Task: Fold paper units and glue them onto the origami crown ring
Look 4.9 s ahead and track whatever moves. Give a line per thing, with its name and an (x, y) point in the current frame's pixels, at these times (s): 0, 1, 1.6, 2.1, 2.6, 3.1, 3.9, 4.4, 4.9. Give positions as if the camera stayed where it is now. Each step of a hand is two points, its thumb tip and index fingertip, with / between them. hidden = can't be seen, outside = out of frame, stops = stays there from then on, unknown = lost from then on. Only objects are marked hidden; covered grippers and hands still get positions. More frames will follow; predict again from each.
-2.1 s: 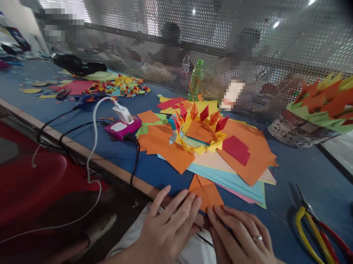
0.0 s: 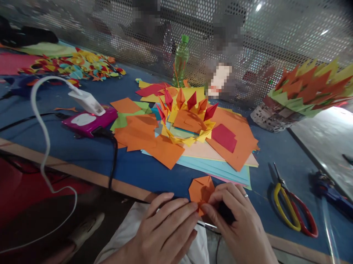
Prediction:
small folded orange paper unit: (202, 194) (210, 186) (200, 178) (201, 181) (200, 181) (200, 181) (200, 179) (202, 181) (202, 182)
left hand: (191, 226)/(200, 215) (197, 236)/(205, 218) (196, 212)/(199, 199) (192, 215)/(200, 204) (191, 208)/(197, 200) (194, 211)/(197, 201) (200, 214)/(201, 196) (201, 215)/(200, 199) (198, 215)/(199, 200)
right hand: (207, 202)/(213, 208) (216, 203)/(214, 206) (206, 189)/(210, 194) (206, 194)/(209, 196) (207, 196)/(205, 198) (205, 192)/(211, 196) (206, 191)/(211, 196) (210, 191)/(212, 182) (210, 191)/(212, 182)

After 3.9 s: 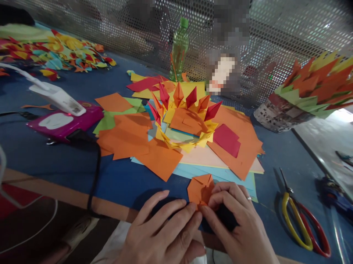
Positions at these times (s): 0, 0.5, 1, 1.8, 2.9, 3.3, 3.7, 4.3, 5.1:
small folded orange paper unit: (201, 191) (203, 194) (203, 195) (208, 202) (204, 224) (203, 223) (213, 233) (205, 212) (200, 203)
left hand: (201, 240)/(202, 214) (202, 240)/(201, 217) (198, 240)/(200, 218) (197, 208)/(210, 199) (188, 213)/(211, 218) (172, 224)/(203, 208) (187, 224)/(200, 228) (191, 227)/(199, 227) (179, 233)/(188, 223)
right hand: (207, 206)/(213, 212) (212, 206)/(215, 196) (212, 206)/(215, 195) (225, 218)/(218, 209) (202, 243)/(206, 231) (228, 239)/(212, 233) (239, 222)/(223, 221) (223, 220)/(212, 210) (205, 221)/(204, 225)

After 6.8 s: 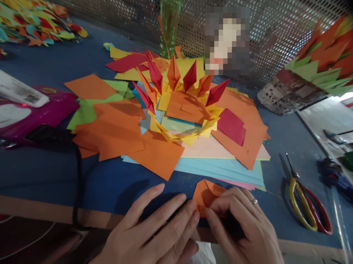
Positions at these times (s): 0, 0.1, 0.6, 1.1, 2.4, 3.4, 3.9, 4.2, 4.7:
small folded orange paper unit: (207, 196) (207, 196) (208, 199) (209, 200) (212, 212) (213, 212) (219, 209) (219, 208) (222, 206)
left hand: (188, 234)/(197, 222) (188, 235)/(197, 222) (188, 233)/(195, 224) (189, 232)/(196, 221) (198, 250)/(219, 240) (204, 229)/(213, 224) (221, 234)/(224, 231) (221, 236)/(227, 231) (220, 218)/(226, 224)
right hand: (211, 211)/(217, 221) (211, 211)/(218, 220) (219, 207)/(222, 198) (230, 208)/(224, 199) (219, 257)/(208, 229) (236, 245)/(219, 235) (236, 236)/(234, 228) (236, 235)/(230, 228) (243, 225)/(244, 217)

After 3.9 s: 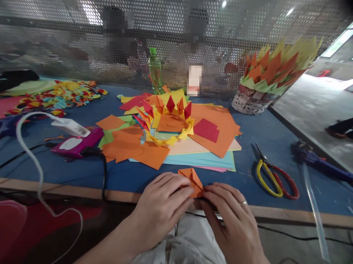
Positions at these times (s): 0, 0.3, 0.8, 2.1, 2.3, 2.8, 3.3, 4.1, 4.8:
small folded orange paper unit: (192, 183) (192, 182) (193, 180) (195, 181) (194, 179) (193, 178) (189, 180) (192, 181) (188, 198)
left hand: (192, 196)/(194, 195) (192, 197)/(196, 194) (192, 187)/(195, 189) (193, 180)/(192, 188) (193, 179)/(192, 188) (190, 179)/(191, 187) (187, 180)/(185, 166) (177, 176)/(189, 164) (178, 189)/(191, 186)
right hand: (207, 201)/(204, 194) (206, 199)/(200, 194) (210, 192)/(207, 184) (212, 188)/(210, 171) (208, 189)/(209, 171) (205, 187)/(208, 167) (208, 190)/(208, 167) (212, 191)/(207, 171) (212, 198)/(195, 189)

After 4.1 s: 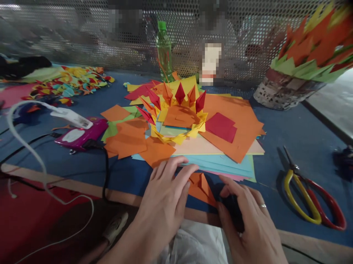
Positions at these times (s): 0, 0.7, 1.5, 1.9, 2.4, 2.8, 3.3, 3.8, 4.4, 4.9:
small folded orange paper unit: (201, 189) (195, 211) (189, 195) (187, 188) (194, 192) (194, 191) stops
left hand: (184, 181)/(199, 168) (184, 201)/(200, 198) (175, 195)/(185, 199) (182, 201)/(192, 200) (188, 202)/(198, 201) (189, 203)/(197, 203) (190, 194)/(194, 203) (191, 191)/(192, 200) (187, 187)/(192, 178) (183, 189)/(194, 173)
right hand: (225, 203)/(221, 180) (224, 213)/(204, 200) (226, 215)/(216, 202) (203, 208)/(194, 203) (213, 206)/(206, 206) (211, 205)/(208, 208) (213, 202)/(211, 205) (212, 200)/(212, 204) (214, 199)/(217, 197) (216, 200)/(217, 196)

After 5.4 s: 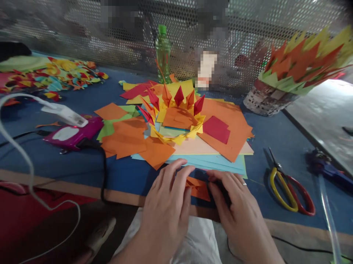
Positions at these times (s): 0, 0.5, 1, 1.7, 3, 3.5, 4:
small folded orange paper unit: (197, 188) (198, 196) (204, 194) (210, 191) (205, 188) stops
left hand: (185, 187)/(194, 169) (184, 193)/(193, 179) (201, 216)/(202, 216) (194, 206)/(205, 196) (188, 198)/(199, 197) (190, 192)/(196, 191) (190, 192)/(200, 191)
right hand: (215, 186)/(207, 178) (199, 187)/(203, 191) (214, 198)/(213, 194) (216, 204)/(207, 198) (213, 196)/(210, 198) (212, 198)/(211, 197) (212, 195)/(210, 193)

